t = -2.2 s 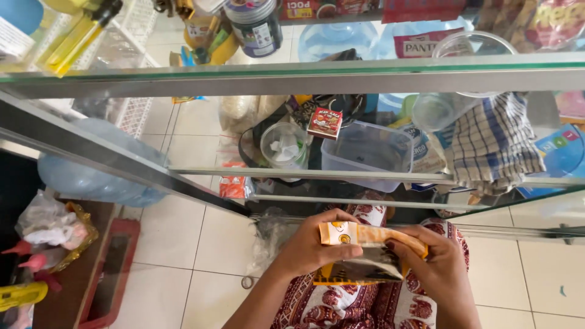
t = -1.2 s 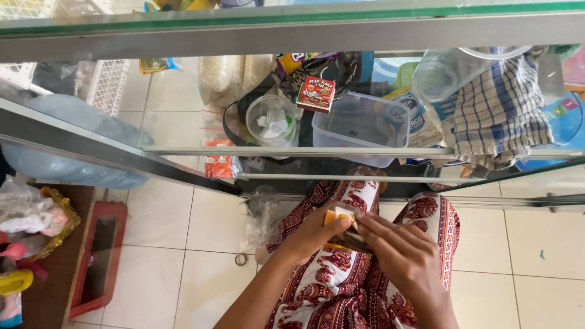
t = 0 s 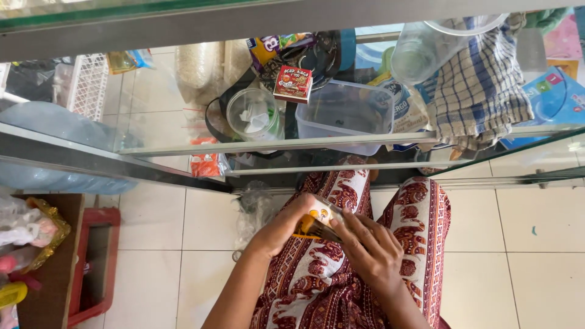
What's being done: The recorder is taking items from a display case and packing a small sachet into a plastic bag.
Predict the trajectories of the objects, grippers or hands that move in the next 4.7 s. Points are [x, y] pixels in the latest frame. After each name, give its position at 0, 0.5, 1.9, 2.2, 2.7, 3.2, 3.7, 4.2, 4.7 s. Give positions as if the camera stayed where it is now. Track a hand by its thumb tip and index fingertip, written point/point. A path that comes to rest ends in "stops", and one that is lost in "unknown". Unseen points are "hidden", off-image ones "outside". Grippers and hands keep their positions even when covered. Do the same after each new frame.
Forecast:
yellow and black sachet: [320, 222] [325, 221] [335, 221] [336, 219] [333, 222] [334, 221] [353, 266] [414, 327] [400, 282]
clear plastic bag: hidden hidden [244, 132] [244, 141] [240, 151] [269, 194] [325, 215] [323, 261] [348, 228]
left hand: [310, 201]/[319, 203] [269, 139]/[244, 128] [233, 157]/[215, 153] [239, 176]/[231, 154] [223, 167]/[220, 159] [281, 221]/[272, 200] [327, 249]/[317, 236] [289, 230]/[299, 225] [305, 222]/[303, 201]
right hand: [342, 229]/[338, 220] [346, 232]/[347, 220] [350, 234]/[358, 218] [351, 232]/[359, 215] [350, 234]/[358, 218] [352, 237]/[359, 217] [379, 277]/[360, 246] [419, 310]/[387, 289] [430, 296]/[397, 262]

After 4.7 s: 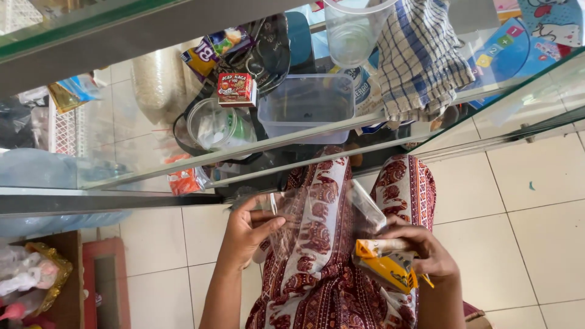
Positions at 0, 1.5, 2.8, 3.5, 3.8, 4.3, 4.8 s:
yellow and black sachet: [388, 263] [404, 261] [351, 298] [359, 291] [356, 287] [362, 282] [358, 283]
clear plastic bag: [327, 219] [340, 219] [331, 238] [340, 242] [334, 240] [337, 241] [332, 239]
left hand: [282, 221]/[279, 201] [283, 227]/[279, 212] [321, 248]/[320, 224] [317, 244]/[317, 235] [316, 232]/[315, 215] [314, 241]/[309, 223] [313, 233]/[319, 214]
right hand: [418, 272]/[384, 244] [430, 270]/[402, 239] [382, 299]/[352, 271] [387, 291]/[357, 265] [386, 284]/[354, 259] [392, 277]/[360, 254] [388, 279]/[354, 256]

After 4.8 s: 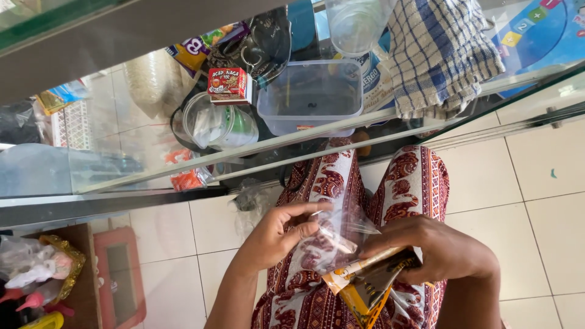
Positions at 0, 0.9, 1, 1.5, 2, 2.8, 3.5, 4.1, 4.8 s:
yellow and black sachet: [367, 283] [401, 192] [401, 190] [407, 205] [378, 303] [374, 289] [367, 287] [365, 289] [372, 284]
clear plastic bag: [340, 238] [357, 195] [355, 191] [349, 204] [351, 248] [357, 236] [356, 231] [363, 228] [363, 230]
left hand: [320, 231]/[327, 211] [351, 238]/[351, 214] [352, 225]/[351, 212] [342, 221]/[341, 213] [359, 260]/[350, 260] [333, 237]/[338, 208] [345, 244]/[347, 233] [355, 257]/[336, 244] [346, 246]/[346, 242]
right hand: [400, 279]/[364, 255] [410, 218]/[412, 180] [410, 217]/[414, 180] [419, 235]/[419, 196] [408, 307]/[373, 279] [401, 288]/[374, 259] [400, 287]/[368, 259] [398, 289]/[366, 260] [403, 285]/[372, 252]

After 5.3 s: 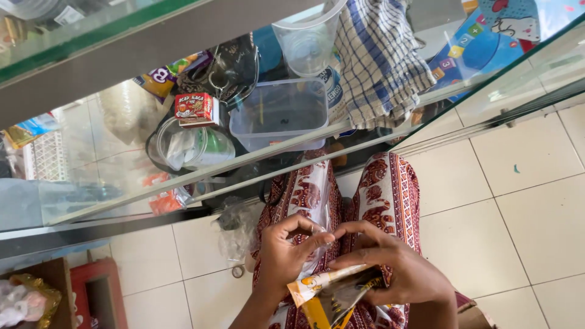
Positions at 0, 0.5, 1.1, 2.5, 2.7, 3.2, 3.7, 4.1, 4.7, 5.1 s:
yellow and black sachet: [334, 294] [332, 296] [338, 283] [376, 244] [374, 243] [359, 222] [357, 228] [340, 247] [339, 268] [351, 262]
clear plastic bag: [320, 224] [334, 230] [336, 215] [318, 196] [307, 200] [304, 203] [299, 207] [297, 203] [306, 214] [312, 208]
left hand: [331, 238]/[320, 236] [334, 247]/[316, 245] [318, 237]/[307, 238] [321, 225]/[321, 223] [328, 237]/[325, 232] [323, 231]/[311, 233] [324, 232]/[310, 237] [322, 233]/[310, 237] [311, 232]/[298, 236] [317, 230]/[309, 231]
right hand: [367, 299]/[335, 266] [370, 298]/[333, 263] [372, 286]/[345, 245] [395, 260]/[378, 225] [392, 252]/[382, 222] [376, 244]/[379, 224] [366, 257]/[362, 204] [348, 266]/[343, 230] [351, 287]/[337, 239] [365, 289]/[347, 237]

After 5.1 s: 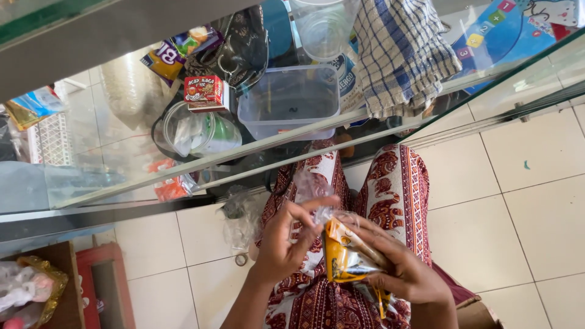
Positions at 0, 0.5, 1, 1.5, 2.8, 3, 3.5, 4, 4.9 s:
yellow and black sachet: [353, 255] [350, 251] [361, 239] [352, 242] [351, 211] [354, 209] [358, 208] [340, 227] [347, 218]
clear plastic bag: [315, 199] [318, 199] [325, 197] [316, 197] [323, 183] [325, 184] [337, 194] [325, 188] [339, 187]
left hand: [319, 222]/[311, 223] [304, 204]/[308, 203] [334, 229]/[332, 206] [325, 221]/[321, 221] [327, 220]/[319, 212] [326, 221]/[319, 220] [349, 244]/[340, 234] [321, 199]/[340, 196] [341, 225]/[316, 185]
right hand: [366, 282]/[350, 230] [365, 276]/[344, 226] [370, 262]/[358, 212] [366, 262]/[349, 217] [354, 232]/[359, 196] [358, 230]/[363, 195] [357, 226]/[377, 199] [347, 276]/[358, 206] [353, 270]/[364, 225]

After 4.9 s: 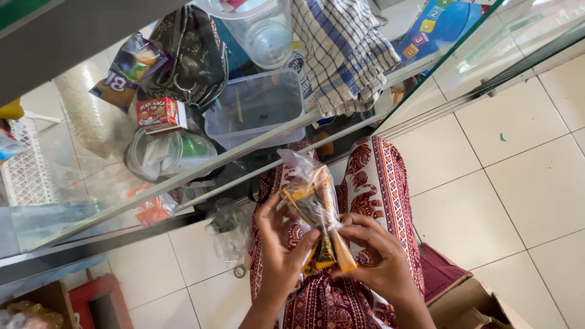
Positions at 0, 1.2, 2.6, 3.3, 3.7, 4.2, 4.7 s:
yellow and black sachet: [320, 224] [322, 236] [314, 243] [300, 231] [331, 221] [326, 222] [327, 230]
clear plastic bag: [309, 194] [313, 216] [307, 225] [290, 211] [328, 205] [322, 208] [322, 217]
left hand: [312, 234]/[286, 195] [296, 237]/[290, 237] [291, 237]/[292, 220] [300, 227]/[305, 190] [313, 229]/[309, 205] [323, 242]/[319, 238] [292, 244]/[297, 249]
right hand: [332, 275]/[338, 228] [333, 299]/[347, 253] [321, 295]/[339, 281] [318, 279]/[329, 254] [341, 258]/[355, 250] [340, 261]/[352, 248] [348, 264]/[362, 258]

